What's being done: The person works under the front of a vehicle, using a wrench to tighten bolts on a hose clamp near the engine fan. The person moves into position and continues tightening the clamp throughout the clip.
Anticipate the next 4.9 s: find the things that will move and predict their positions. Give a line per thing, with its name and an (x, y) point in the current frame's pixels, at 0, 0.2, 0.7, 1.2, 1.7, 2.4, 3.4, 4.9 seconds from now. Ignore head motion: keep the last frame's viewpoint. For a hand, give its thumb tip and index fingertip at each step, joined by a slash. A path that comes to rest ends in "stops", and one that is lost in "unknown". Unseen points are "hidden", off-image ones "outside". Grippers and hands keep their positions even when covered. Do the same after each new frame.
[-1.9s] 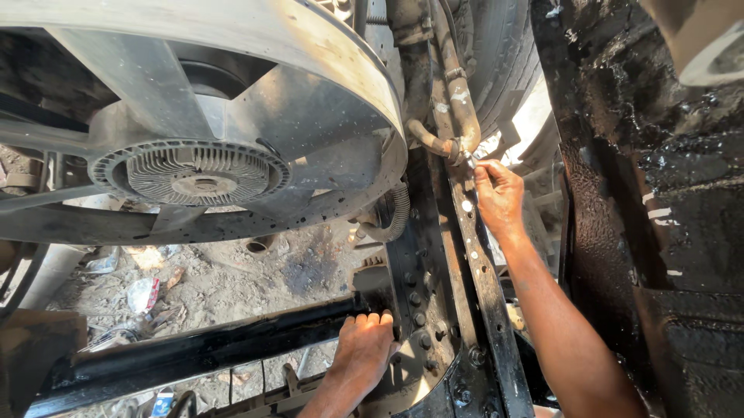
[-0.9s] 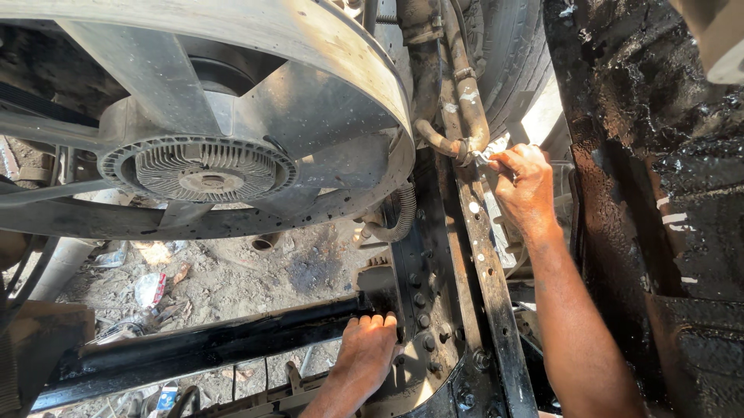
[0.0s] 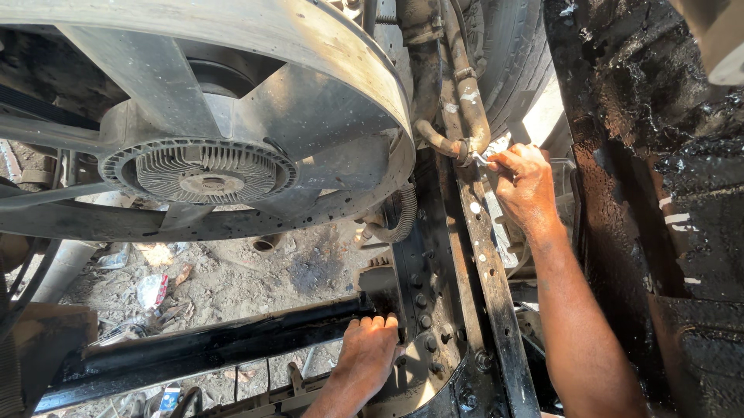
metal offset ring wrench: (501, 168) (501, 167) (501, 165) (499, 165) (497, 167) (488, 177) (451, 180) (483, 144)
left hand: (404, 355)/(387, 330) (404, 356)/(387, 334) (404, 358)/(387, 335) (404, 357)/(388, 330) (407, 359)/(389, 339) (404, 353)/(390, 324) (433, 200)/(442, 188) (482, 124)/(486, 125)
right hand: (502, 168)/(491, 159) (504, 173)/(491, 160) (504, 173)/(491, 157) (494, 163)/(490, 158) (490, 160)/(486, 157) (485, 166)/(479, 168) (480, 161)/(473, 162) (464, 158)/(487, 125)

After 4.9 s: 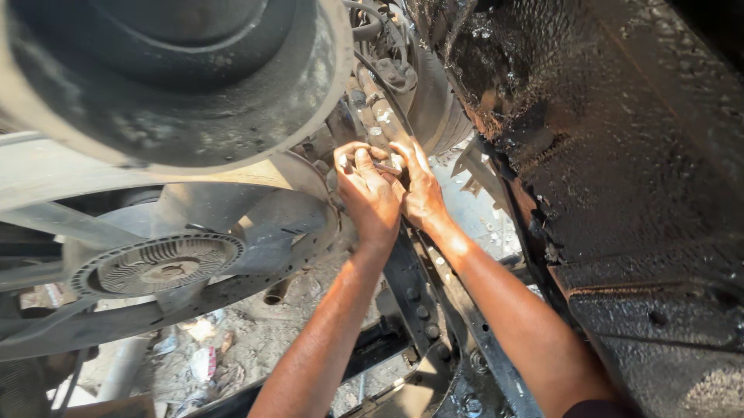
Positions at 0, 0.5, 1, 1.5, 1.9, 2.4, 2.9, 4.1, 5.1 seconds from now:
metal offset ring wrench: (374, 166) (429, 133) (425, 136) (361, 176) (367, 188) (361, 183) (378, 155) (363, 180) (371, 174)
left hand: (366, 149)/(370, 149) (436, 114)/(437, 108) (424, 129)/(428, 124) (363, 167)/(370, 167) (361, 182)/(371, 178) (360, 177)/(367, 174) (382, 160)/(388, 145) (358, 177)/(366, 172) (382, 172)/(386, 165)
right hand: (386, 176)/(395, 140) (395, 183)/(400, 167) (391, 181)/(399, 163) (395, 181)/(393, 150) (409, 168)/(393, 150) (399, 168)/(392, 149) (400, 176)/(396, 150) (406, 163)/(402, 141) (405, 166)/(404, 144)

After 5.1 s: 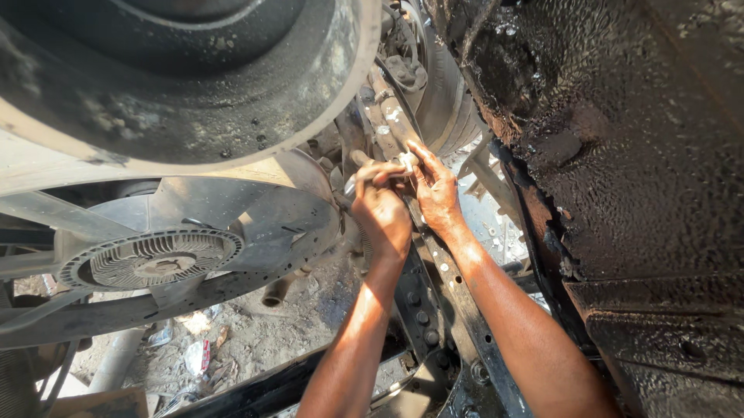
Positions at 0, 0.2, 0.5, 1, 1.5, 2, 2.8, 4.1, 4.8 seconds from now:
metal offset ring wrench: (378, 178) (437, 140) (423, 154) (371, 191) (371, 189) (441, 137) (368, 187) (372, 204) (424, 157)
left hand: (389, 176)/(394, 169) (431, 147)/(436, 136) (418, 159)/(421, 144) (367, 187)/(379, 182) (369, 188)/(379, 184) (437, 145)/(437, 135) (368, 182)/(379, 179) (361, 208)/(375, 198) (432, 162)/(427, 144)

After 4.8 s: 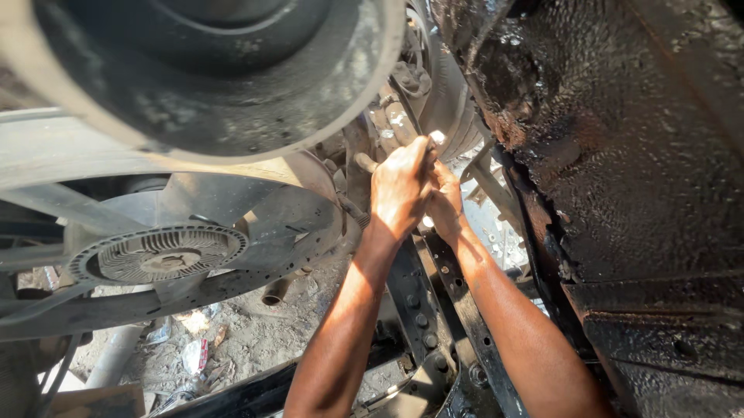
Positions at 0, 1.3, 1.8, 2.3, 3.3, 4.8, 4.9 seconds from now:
metal offset ring wrench: (427, 158) (375, 191) (434, 148) (374, 179) (374, 198) stops
left hand: (434, 163)/(430, 145) (376, 184)/(387, 178) (434, 155)/(435, 144) (376, 173)/(388, 172) (367, 195)/(381, 189) (363, 206)/(377, 197) (364, 206)/(377, 197)

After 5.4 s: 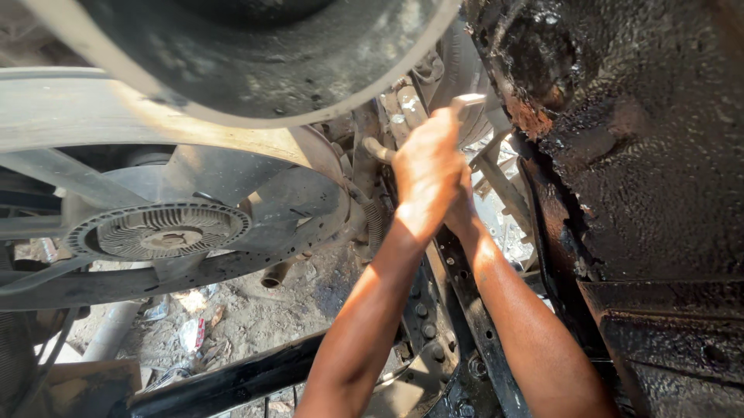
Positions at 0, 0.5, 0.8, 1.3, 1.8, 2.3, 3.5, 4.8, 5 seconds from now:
metal offset ring wrench: (446, 130) (389, 165) (385, 183) (389, 192) (439, 134) (422, 146) (461, 130) (407, 153) (455, 127)
left hand: (443, 145)/(443, 128) (395, 158)/(405, 155) (374, 184)/(390, 177) (372, 195)/(386, 186) (439, 145)/(445, 130) (423, 160)/(436, 136) (468, 137)/(464, 123) (419, 154)/(422, 138) (454, 139)/(453, 123)

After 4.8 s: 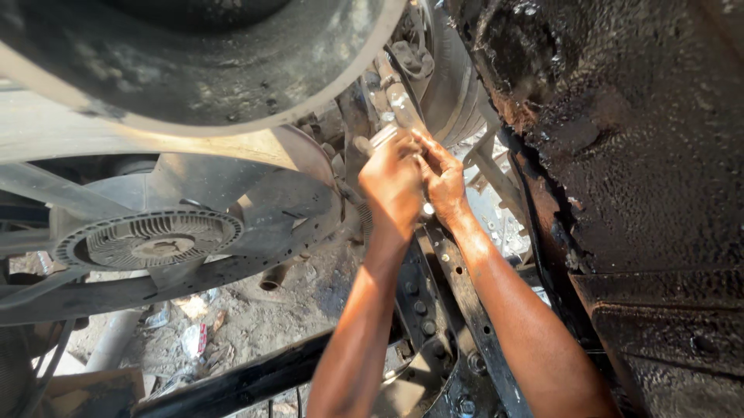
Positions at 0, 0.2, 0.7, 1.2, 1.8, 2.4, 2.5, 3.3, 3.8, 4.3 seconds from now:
metal offset ring wrench: (396, 151) (444, 123) (377, 181) (378, 192) (422, 133) (372, 168) (375, 180) (441, 126) (378, 171) (378, 190)
left hand: (409, 152)/(410, 136) (443, 135)/(441, 119) (371, 178)/(385, 174) (366, 195)/(379, 186) (426, 149)/(427, 133) (375, 163)/(386, 161) (369, 177)/(383, 171) (438, 136)/(442, 120) (375, 165)/(390, 162) (365, 193)/(380, 184)
right hand: (419, 160)/(420, 133) (424, 168)/(420, 150) (420, 161)/(416, 132) (416, 160)/(415, 131) (419, 162)/(419, 138) (422, 156)/(416, 131) (420, 159)/(416, 130) (426, 156)/(424, 138) (424, 158)/(419, 132) (419, 162)/(417, 132)

